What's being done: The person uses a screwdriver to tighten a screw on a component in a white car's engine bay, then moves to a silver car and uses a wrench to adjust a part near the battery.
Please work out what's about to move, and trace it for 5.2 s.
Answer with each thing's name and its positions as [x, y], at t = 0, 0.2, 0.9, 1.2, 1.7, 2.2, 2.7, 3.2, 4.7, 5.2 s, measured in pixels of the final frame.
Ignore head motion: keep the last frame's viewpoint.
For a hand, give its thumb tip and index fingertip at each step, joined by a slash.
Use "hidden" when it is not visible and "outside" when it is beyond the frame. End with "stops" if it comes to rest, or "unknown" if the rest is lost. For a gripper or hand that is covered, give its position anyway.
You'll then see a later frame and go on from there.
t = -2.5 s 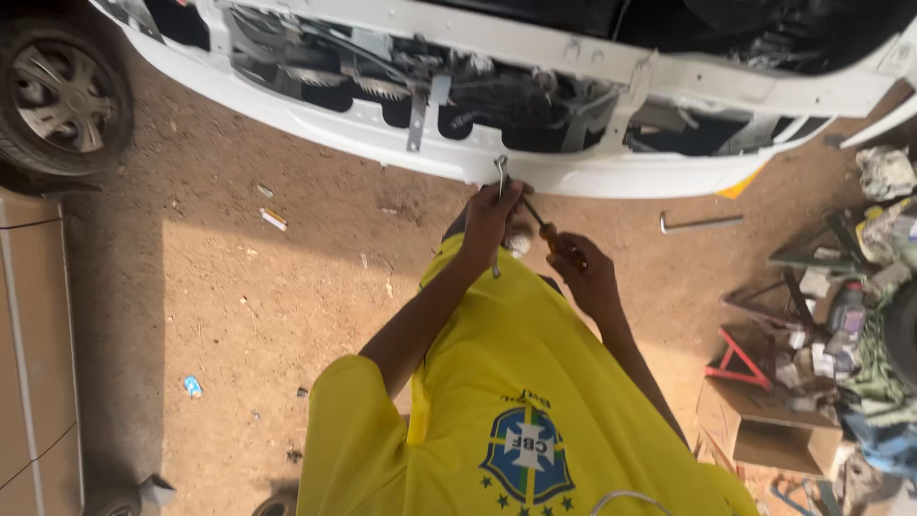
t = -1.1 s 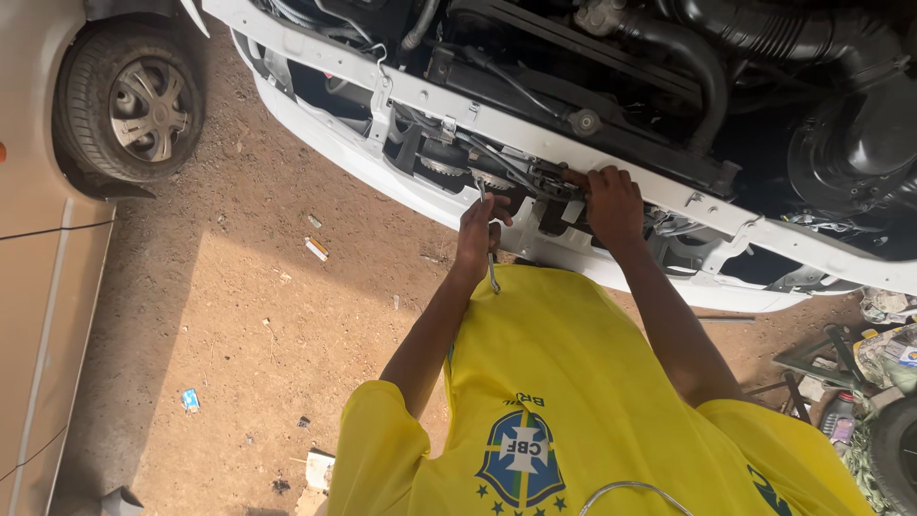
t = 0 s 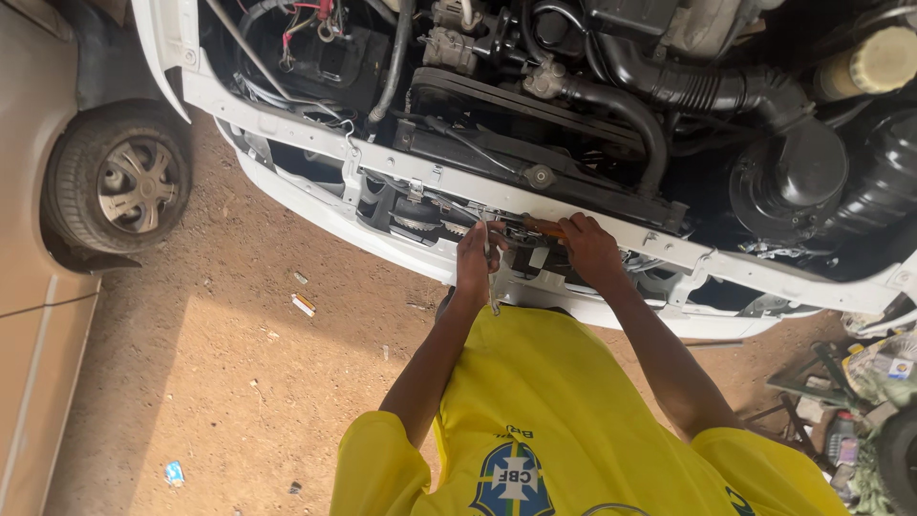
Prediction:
orange-handled screwdriver: [539, 225] [540, 210] [491, 6] [486, 13] [484, 4] [482, 8] [488, 10] [486, 6] stops
silver wrench: [489, 267] [451, 269] [444, 199] [444, 186] [454, 194] [452, 165] [455, 169] [472, 172] stops
left hand: [479, 223]/[501, 229] [444, 235]/[460, 233] [442, 164]/[456, 180] [446, 159]/[456, 174] [437, 161]/[448, 175] [431, 157]/[435, 174] [437, 157]/[437, 172] [454, 158]/[449, 170] stops
right hand: [564, 242]/[564, 223] [572, 218]/[570, 198] outside outside outside outside/[503, 2] outside/[523, 4] outside outside outside

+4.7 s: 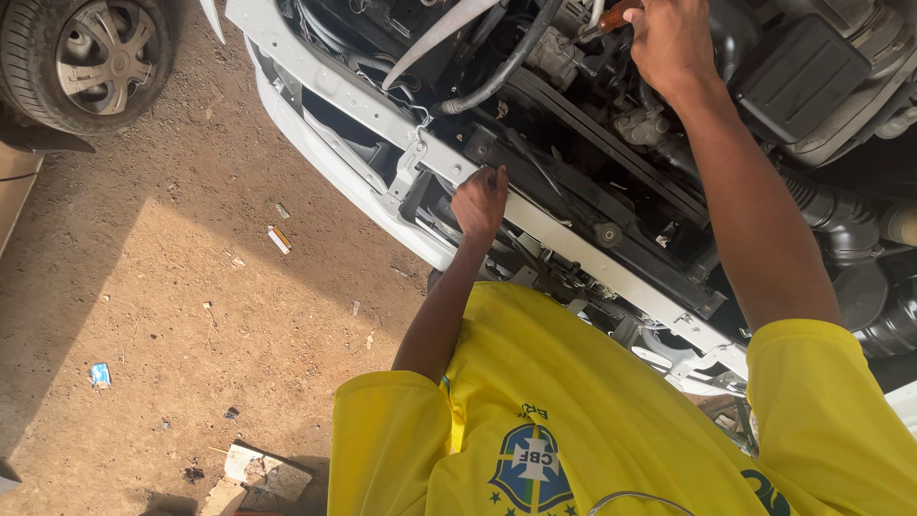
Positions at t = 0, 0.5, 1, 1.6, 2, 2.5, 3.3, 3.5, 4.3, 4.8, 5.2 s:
orange-handled screwdriver: [606, 22] [606, 17] [615, 27] [600, 31] [590, 33] [570, 35] [564, 42] hidden hidden hidden hidden
left hand: [501, 168]/[494, 180] [501, 167]/[494, 178] [517, 145]/[511, 156] [554, 61]/[548, 48] [548, 59]/[551, 49] [541, 60]/[539, 48] [540, 66]/[539, 52] [545, 66]/[544, 53] [564, 66]/[562, 62] [557, 64]/[559, 63] [560, 70]/[558, 69]
right hand: [633, 10]/[642, 13] [631, 5]/[642, 9] [636, 15]/[638, 2] [634, 42]/[630, 35] [604, 36]/[603, 17] [573, 35]/[580, 9] [564, 47]/[576, 9] [567, 45]/[579, 10] [589, 55]/[591, 47] [584, 58]/[585, 47] [574, 60]/[580, 47]

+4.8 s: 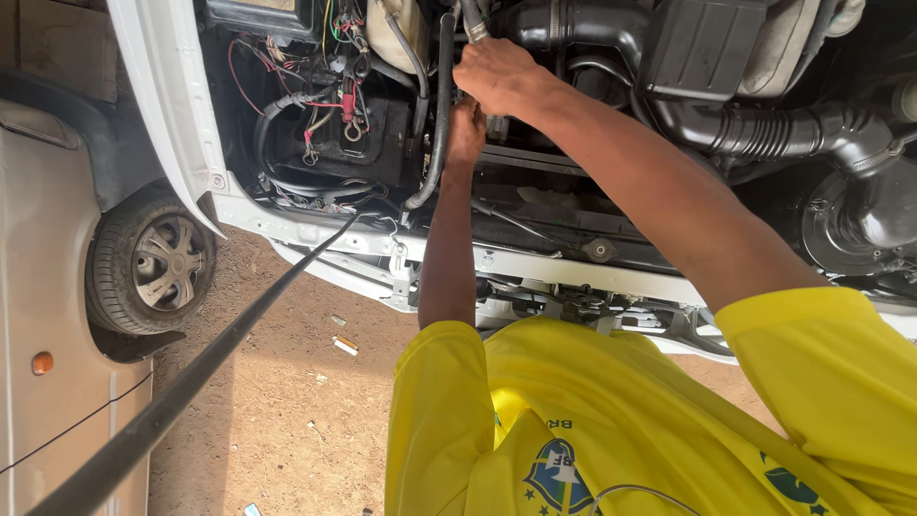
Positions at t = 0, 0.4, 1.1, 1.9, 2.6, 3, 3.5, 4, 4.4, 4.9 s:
left hand: [481, 107]/[483, 105] [487, 109]/[485, 110] [491, 120]/[485, 113] [486, 107]/[485, 102] [487, 117]/[485, 112] [463, 125]/[460, 112] [472, 109]/[465, 103] [476, 113]/[473, 111] [471, 123]/[468, 118] [466, 118]/[464, 108]
right hand: [497, 100]/[493, 90] [489, 105]/[489, 92] [476, 39]/[478, 84] [449, 55]/[474, 80] [472, 35]/[478, 82] [426, 78]/[450, 108] [466, 93]/[477, 85] [480, 91]/[478, 86] [482, 113]/[483, 100] [460, 109]/[458, 103]

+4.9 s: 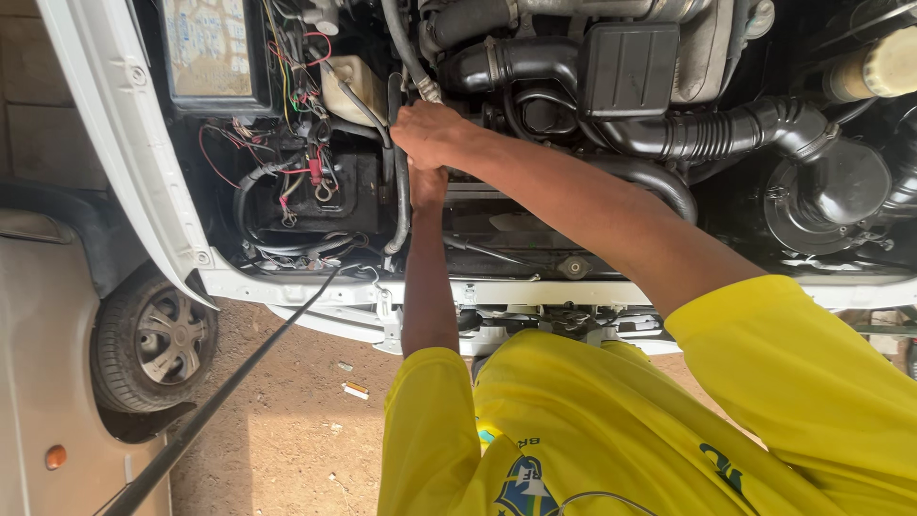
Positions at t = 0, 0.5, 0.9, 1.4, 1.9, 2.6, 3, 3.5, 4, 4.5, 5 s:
right hand: [426, 153]/[423, 147] [431, 145]/[424, 139] [414, 153]/[418, 144] [429, 139]/[429, 137] [440, 141]/[435, 133] [421, 151]/[430, 134] [447, 142]/[444, 136] [431, 146]/[426, 136] [426, 146]/[429, 127] [433, 138]/[429, 128] [446, 147]/[434, 138]

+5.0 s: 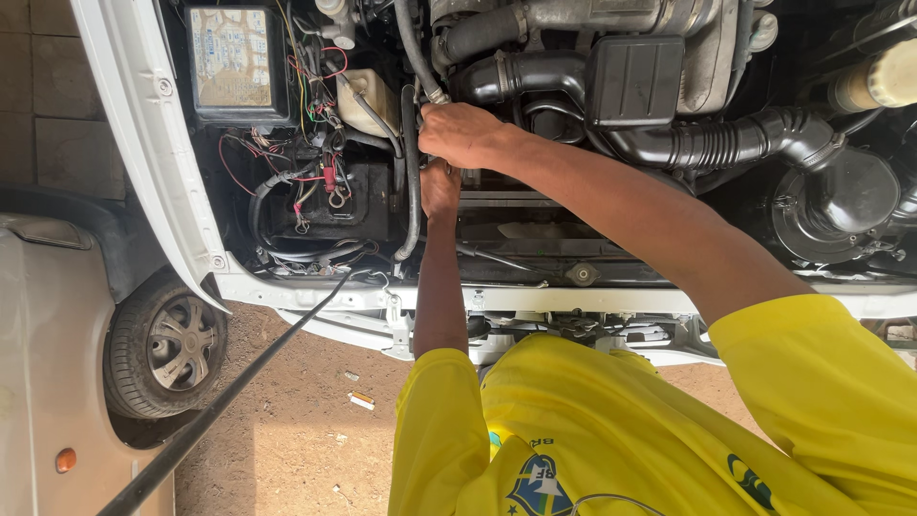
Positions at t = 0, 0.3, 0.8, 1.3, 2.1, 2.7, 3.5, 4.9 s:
right hand: [454, 153]/[442, 144] [434, 141]/[427, 130] [437, 141]/[426, 128] [426, 149]/[427, 132] [430, 143]/[437, 127] [458, 148]/[447, 134] [454, 166]/[433, 147] [439, 152]/[424, 140]

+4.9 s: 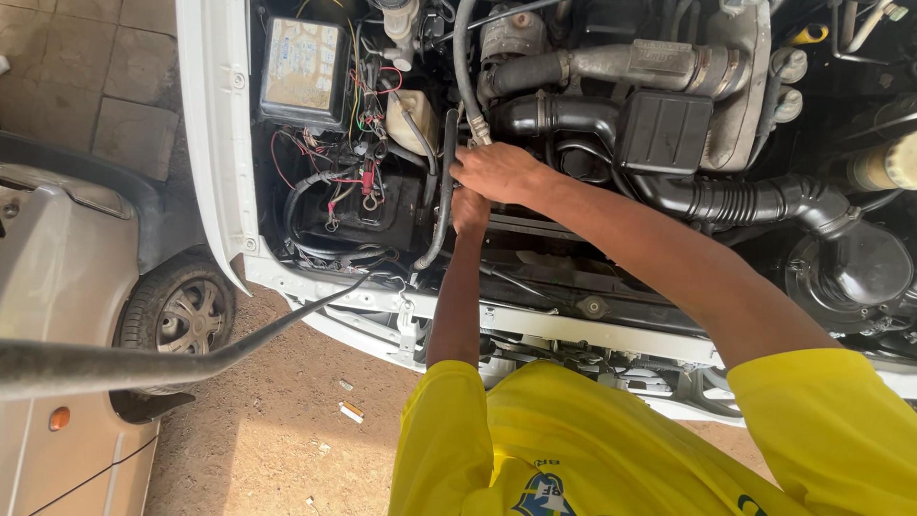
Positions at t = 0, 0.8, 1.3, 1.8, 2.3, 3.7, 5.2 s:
left hand: [483, 188]/[478, 189] [482, 188]/[478, 191] [479, 184]/[476, 187] [480, 186]/[475, 190] [480, 194]/[476, 187] [526, 311]/[527, 305] [550, 311]/[541, 305]
right hand: [475, 178]/[463, 166] [467, 175]/[484, 166] [482, 161]/[479, 154] [479, 177]/[470, 161] [461, 171]/[474, 166] [676, 338]/[674, 321] [662, 328]/[669, 311]

